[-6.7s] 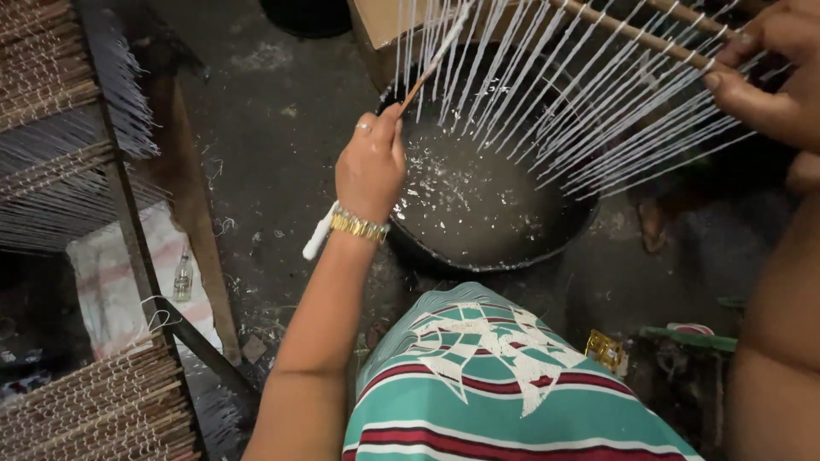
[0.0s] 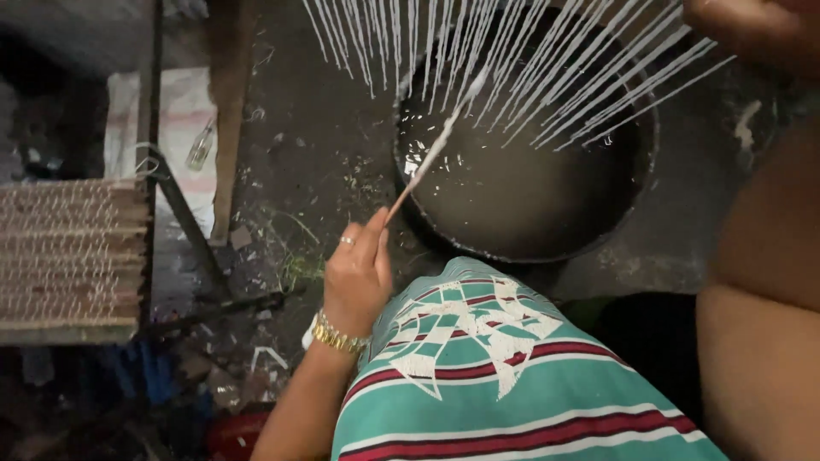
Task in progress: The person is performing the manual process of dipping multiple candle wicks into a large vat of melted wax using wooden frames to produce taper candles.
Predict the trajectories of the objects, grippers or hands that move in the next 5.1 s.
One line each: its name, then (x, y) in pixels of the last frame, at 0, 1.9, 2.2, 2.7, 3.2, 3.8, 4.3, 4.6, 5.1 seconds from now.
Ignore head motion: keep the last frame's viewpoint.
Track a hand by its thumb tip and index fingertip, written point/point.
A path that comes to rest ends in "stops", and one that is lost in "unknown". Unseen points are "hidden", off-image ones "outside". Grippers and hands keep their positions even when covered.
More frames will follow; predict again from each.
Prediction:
wax-coated wooden stick: (395, 207) (52, 245) (80, 245) (90, 223) (86, 219) (86, 211) (89, 203) (91, 212) (20, 272)
bunch of wooden rods with straight waxed wicks: (512, 45) hidden outside outside (96, 4) (107, 2) (118, 1) outside hidden
left hand: (382, 236)/(386, 211) (61, 265)/(59, 259) (83, 254)/(86, 250) (86, 235)/(91, 231) (82, 229)/(89, 224) (82, 221)/(85, 216) (85, 214)/(93, 209) (87, 226)/(93, 221) (21, 282)/(26, 275)

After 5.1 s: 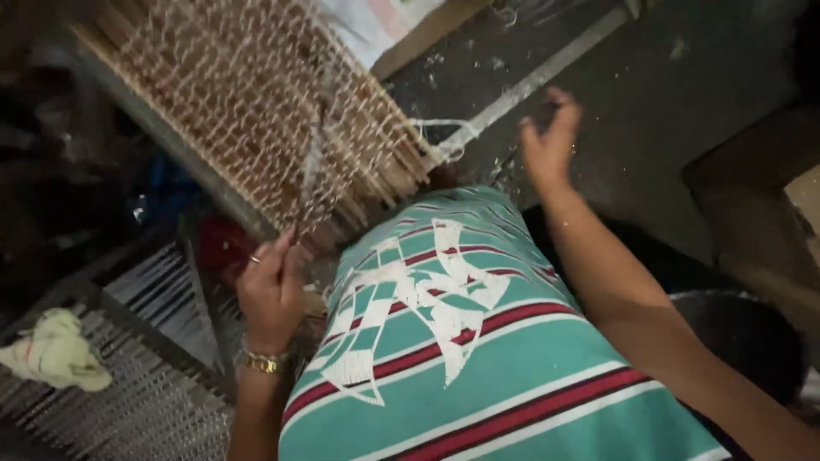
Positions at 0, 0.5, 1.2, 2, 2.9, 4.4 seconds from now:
wax-coated wooden stick: (296, 230) (272, 267) (271, 288) (259, 308) (260, 305) (229, 318)
bunch of three wooden rods with crinkled wicks: (365, 83) (365, 83) (365, 83) (369, 92) (371, 73) (360, 39)
left hand: (297, 255)/(297, 233) (266, 292)/(269, 270) (270, 313)/(265, 290) (261, 332)/(256, 310) (262, 331)/(256, 308) (230, 345)/(226, 324)
right hand: (526, 124)/(549, 97) (453, 165)/(462, 166) (447, 143)/(449, 127) (413, 154)/(411, 113) (432, 117)/(406, 99) (386, 97)/(395, 85)

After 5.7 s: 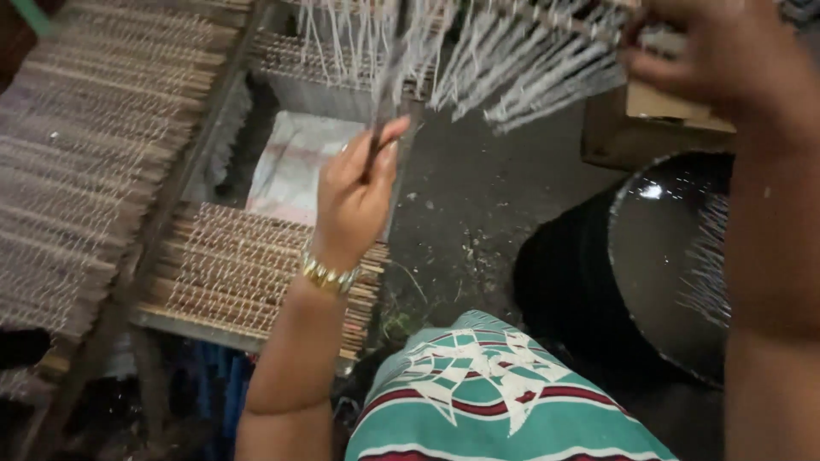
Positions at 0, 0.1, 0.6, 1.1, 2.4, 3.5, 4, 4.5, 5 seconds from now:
wax-coated wooden stick: (378, 131) (439, 124) (607, 225) (669, 284) (542, 215) (540, 244) (556, 263) (595, 286) (643, 318)
bunch of three wooden rods with crinkled wicks: (512, 26) (530, 43) (615, 218) (645, 268) (608, 299) (619, 308) (628, 315) (626, 309) (620, 305)
left hand: (391, 150)/(404, 122) (452, 138)/(466, 105) (579, 247)/(611, 205) (635, 302)/(667, 267) (522, 224)/(539, 207) (516, 241)/(538, 238) (558, 260)/(550, 261) (607, 263)/(622, 258) (698, 300)/(674, 290)
right hand: (631, 52)/(639, 45) (658, 108)/(671, 92) (726, 293)/(737, 282) (740, 352)/(752, 338) (685, 383)/(691, 379) (717, 417)/(724, 410) (722, 419)/(725, 412) (717, 411)/(724, 400) (704, 399)/(704, 391)

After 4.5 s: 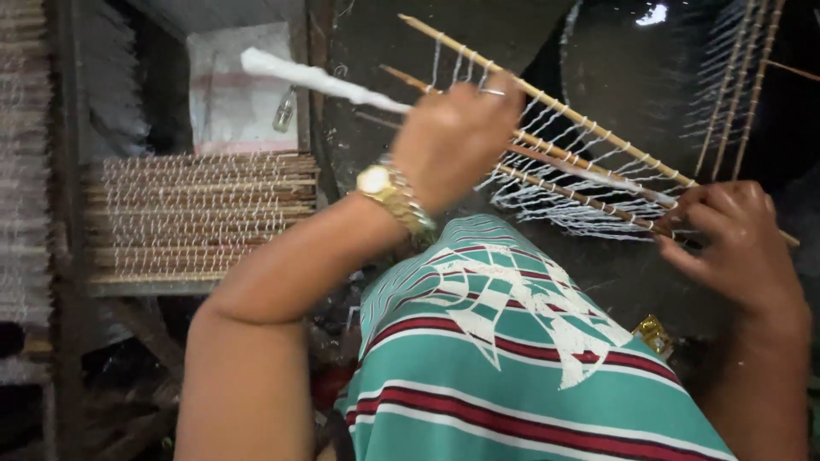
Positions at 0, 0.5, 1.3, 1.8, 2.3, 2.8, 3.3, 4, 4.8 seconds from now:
wax-coated wooden stick: (480, 132) (529, 155) (507, 83) (554, 119) (590, 137) (575, 132) (597, 146) (609, 228) (577, 206)
bunch of three wooden rods with crinkled wicks: (564, 154) (560, 152) (562, 163) (552, 160) (553, 157) (560, 129) (565, 118) (638, 8) outside
left hand: (488, 99)/(505, 86) (586, 112)/(558, 108) (487, 67)/(479, 84) (540, 99)/(535, 113) (560, 109)/(558, 132) (555, 122)/(555, 125) (573, 123)/(571, 134) (604, 153)/(678, 135) (564, 170)/(602, 157)
right hand: (663, 237)/(669, 225) (653, 229)/(651, 221) (650, 240)/(652, 236) (638, 237)/(642, 234) (636, 240)/(641, 230) (647, 225)/(654, 222) (653, 217)/(659, 212) (734, 166)/(743, 156) outside

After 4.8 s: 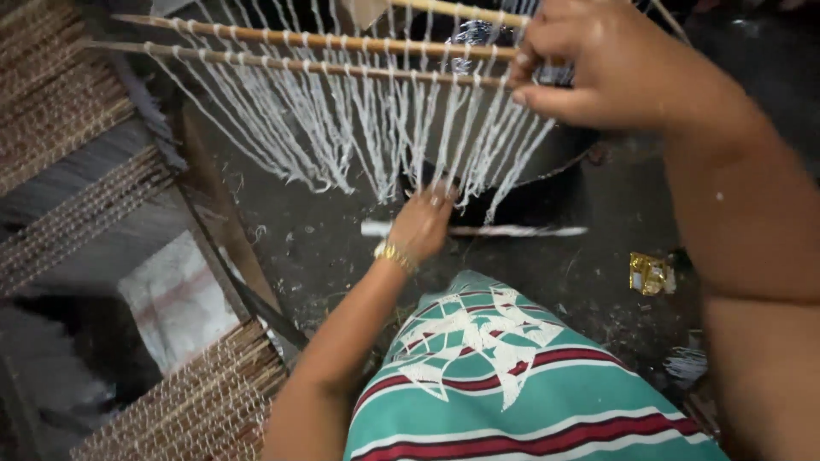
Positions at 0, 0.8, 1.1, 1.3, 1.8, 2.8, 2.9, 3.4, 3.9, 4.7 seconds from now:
wax-coated wooden stick: (468, 230) (336, 181) (254, 180) (304, 171) (341, 168) (310, 106) (301, 95) (291, 169) (283, 232) (367, 144)
bunch of three wooden rods with crinkled wicks: (372, 46) (397, 87) (411, 123) (419, 137) (433, 149) (463, 128) (464, 107) (533, 28) (429, 126) (474, 42)
left hand: (439, 213)/(457, 188) (341, 182)/(352, 159) (268, 174)/(269, 150) (298, 207)/(313, 162) (330, 184)/(333, 140) (304, 141)/(312, 88) (303, 113)/(306, 77) (302, 179)/(309, 159) (292, 247)/(299, 220) (362, 156)/(364, 145)
right hand: (520, 95)/(520, 79) (537, 122)/(533, 114) (543, 158)/(544, 148) (552, 176)/(549, 164) (556, 199)/(557, 188) (577, 200)/(576, 189) (571, 181)/(579, 168) (577, 65)/(581, 61) (466, 190)/(472, 184) (532, 99)/(536, 96)

